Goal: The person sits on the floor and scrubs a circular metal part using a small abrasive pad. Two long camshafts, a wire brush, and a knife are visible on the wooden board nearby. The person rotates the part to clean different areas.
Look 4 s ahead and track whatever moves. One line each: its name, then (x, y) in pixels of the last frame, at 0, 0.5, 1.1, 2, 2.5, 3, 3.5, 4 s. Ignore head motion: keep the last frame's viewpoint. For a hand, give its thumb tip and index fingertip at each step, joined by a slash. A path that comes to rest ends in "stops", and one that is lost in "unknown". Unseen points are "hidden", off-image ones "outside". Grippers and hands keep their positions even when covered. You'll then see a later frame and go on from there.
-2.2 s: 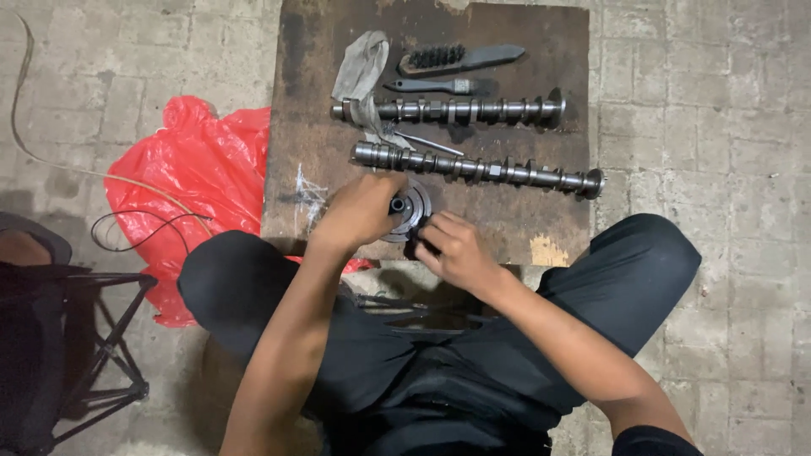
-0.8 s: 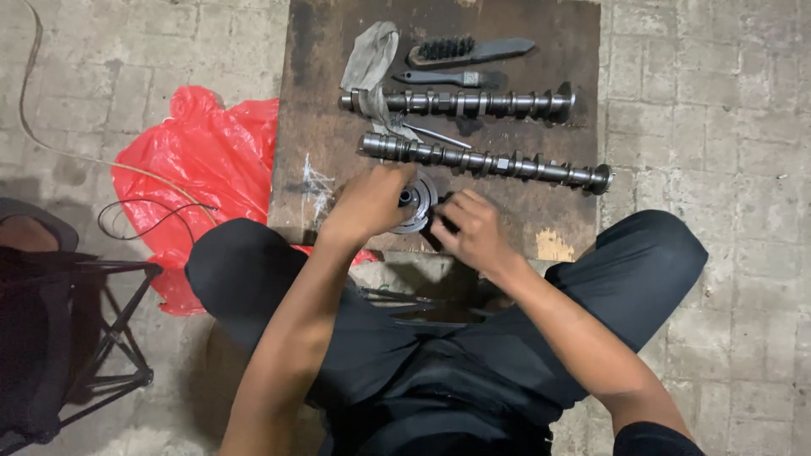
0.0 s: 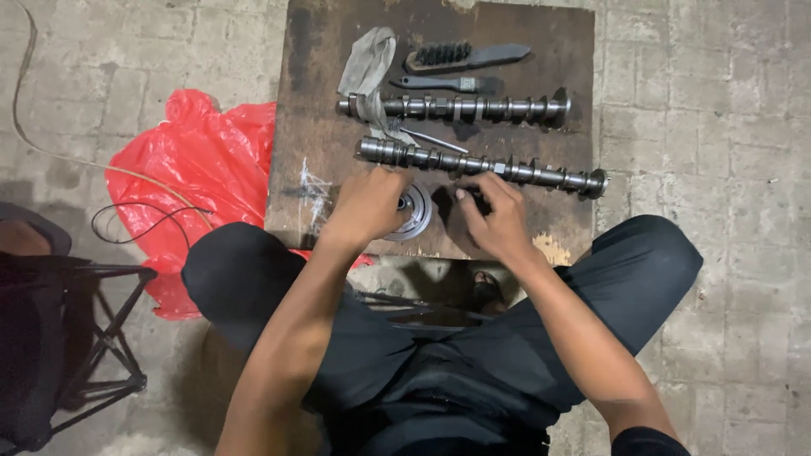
small dark abrasive pad: (466, 189) (434, 218) (432, 219) (431, 220) (429, 214) (428, 211) (424, 227) (428, 212)
left hand: (405, 215)/(404, 186) (412, 216)/(409, 184) (418, 220)/(408, 186) (418, 225)/(407, 190) (419, 229)/(406, 192) (419, 231)/(406, 195) stops
right hand: (461, 191)/(457, 189) (442, 230)/(433, 220) (435, 229)/(435, 220) (431, 227)/(432, 222) (430, 223)/(435, 221) (431, 221)/(431, 219) (429, 236)/(429, 234) (433, 219)/(437, 218)

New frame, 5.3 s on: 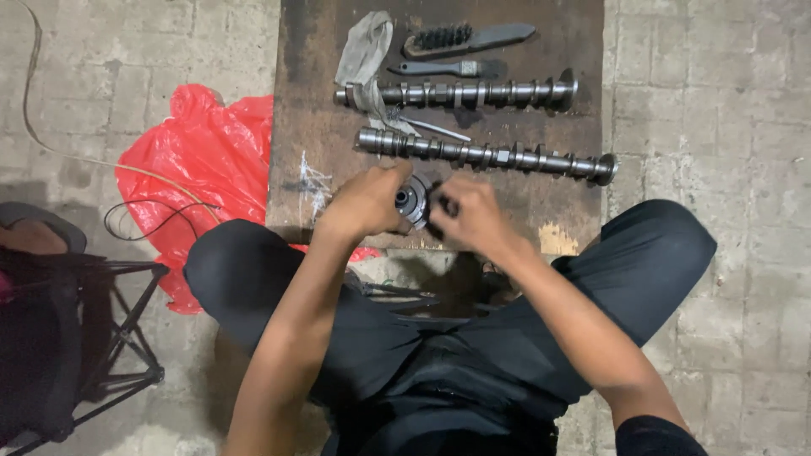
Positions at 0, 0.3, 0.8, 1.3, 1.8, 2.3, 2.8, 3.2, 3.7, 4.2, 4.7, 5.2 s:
right hand: (428, 209)/(434, 211) (434, 208)/(440, 207) (433, 213)/(437, 211) (434, 216)/(431, 209) (436, 217)/(435, 203) (441, 211)/(440, 195) (437, 222)/(436, 206) (443, 202)/(442, 187) (438, 227)/(437, 211) (437, 222)/(436, 204) (439, 206)/(439, 197) (435, 222)/(438, 208)

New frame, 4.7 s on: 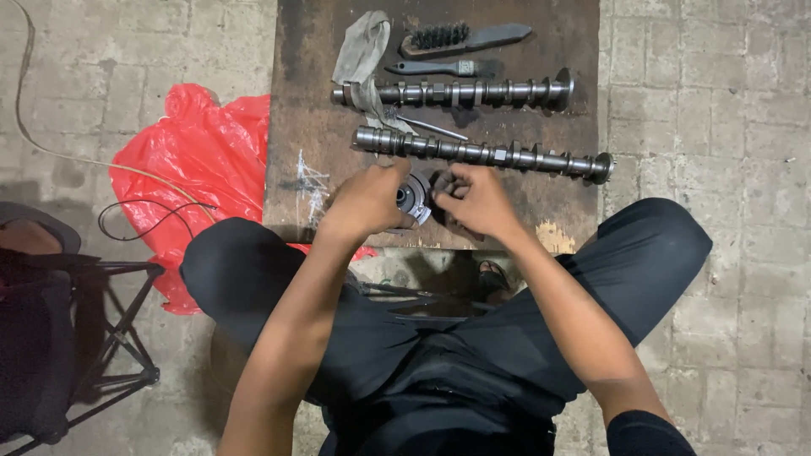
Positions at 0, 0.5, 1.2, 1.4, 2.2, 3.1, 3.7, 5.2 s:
small dark abrasive pad: (435, 191) (433, 207) (433, 194) (430, 212) (431, 190) (430, 200) (429, 210) (451, 184)
left hand: (412, 227)/(404, 186) (411, 227)/(404, 185) (410, 225)/(404, 186) (410, 225)/(402, 185) (411, 224)/(404, 179) (409, 226)/(404, 182) (410, 227)/(403, 182) (400, 216)/(401, 178)
right hand: (438, 203)/(437, 194) (434, 219)/(437, 206) (436, 208)/(437, 199) (434, 230)/(434, 221) (429, 199)/(434, 193) (434, 212)/(429, 200) (432, 230)/(437, 221) (452, 194)/(448, 180)

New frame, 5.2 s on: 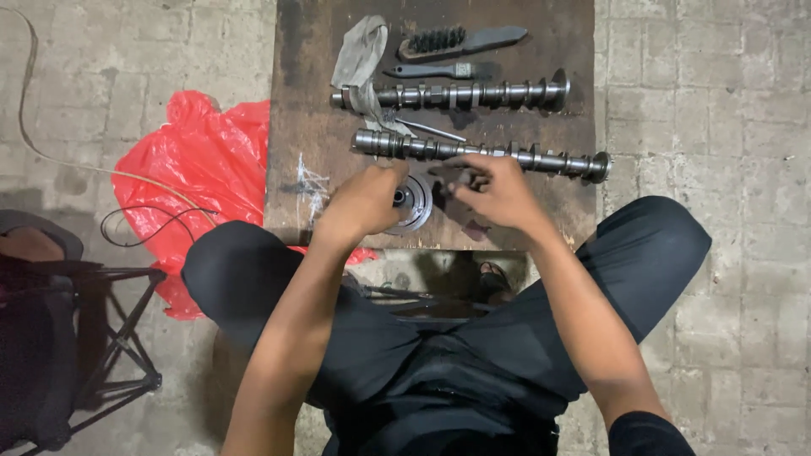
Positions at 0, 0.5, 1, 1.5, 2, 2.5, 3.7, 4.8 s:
small dark abrasive pad: (451, 185) (463, 177) (463, 187) (450, 201) (443, 196) (448, 183) (445, 186) (439, 212)
left hand: (401, 217)/(401, 180) (402, 207)/(410, 179) (404, 203)/(408, 180) (408, 204)/(409, 177) (416, 201)/(410, 168) (411, 207)/(420, 171) (409, 213)/(419, 194) (414, 209)/(418, 181)
right hand: (452, 195)/(448, 181) (467, 179)/(459, 171) (469, 188)/(461, 177) (457, 203)/(451, 190) (452, 202)/(447, 196) (453, 191)/(446, 184) (450, 188)/(443, 180) (439, 229)/(438, 216)

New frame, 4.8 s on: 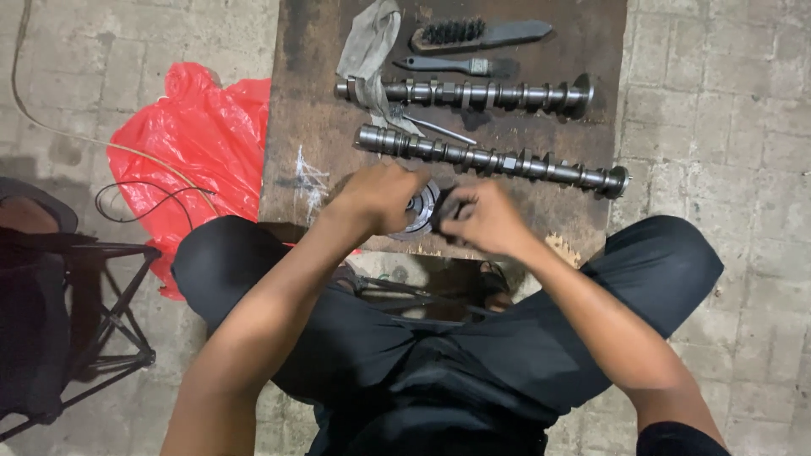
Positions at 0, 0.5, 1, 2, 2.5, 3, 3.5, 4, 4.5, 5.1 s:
small dark abrasive pad: (441, 220) (444, 205) (454, 190) (436, 212) (444, 206) (444, 206) (438, 203) (439, 205) (443, 201) (461, 186)
left hand: (415, 215)/(421, 185) (419, 216)/(421, 183) (420, 207)/(425, 176) (421, 207)/(423, 180) (419, 206)/(422, 179) (418, 208)/(423, 177) (418, 206)/(422, 179) (417, 206)/(421, 178) (430, 209)/(438, 177) (444, 184)/(465, 172)
right hand: (440, 238)/(440, 224) (444, 217)/(443, 204) (459, 195)/(461, 189) (435, 234)/(446, 231) (438, 227)/(449, 221) (439, 224)/(450, 221) (445, 208)/(442, 201) (445, 213)/(445, 204) (449, 208)/(449, 191) (471, 188)/(463, 170)

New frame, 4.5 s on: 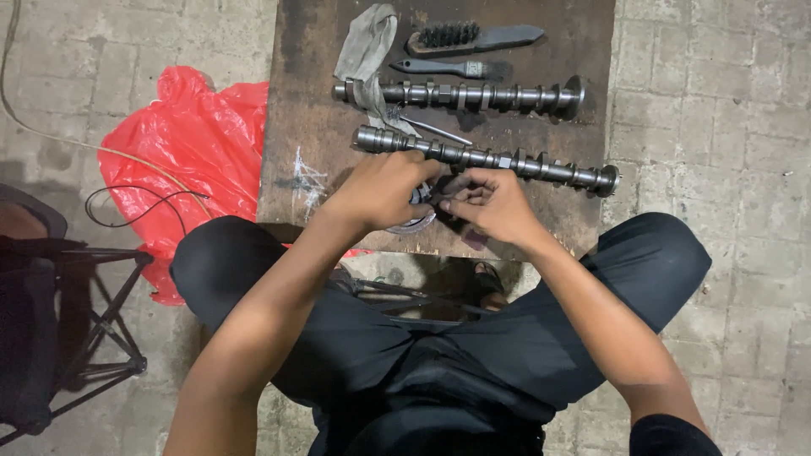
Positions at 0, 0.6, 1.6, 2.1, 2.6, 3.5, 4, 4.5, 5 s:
small dark abrasive pad: (438, 200) (456, 185) (463, 185) (464, 188) (468, 189) (457, 185) (461, 187) (465, 180) (452, 196)
left hand: (427, 208)/(434, 177) (441, 183)/(460, 172) (451, 192)/(450, 192) (456, 188)/(457, 191) (455, 194)/(457, 196) (451, 180)/(453, 171) (454, 192)/(456, 174) (458, 187)/(473, 172) (440, 197)/(459, 166)
right hand: (445, 207)/(445, 191) (466, 187)/(458, 170) (466, 186)/(462, 182) (471, 190)/(469, 185) (469, 192)/(468, 184) (457, 198)/(464, 180) (462, 190)/(467, 186) (465, 185)/(470, 171) (453, 205)/(453, 190)

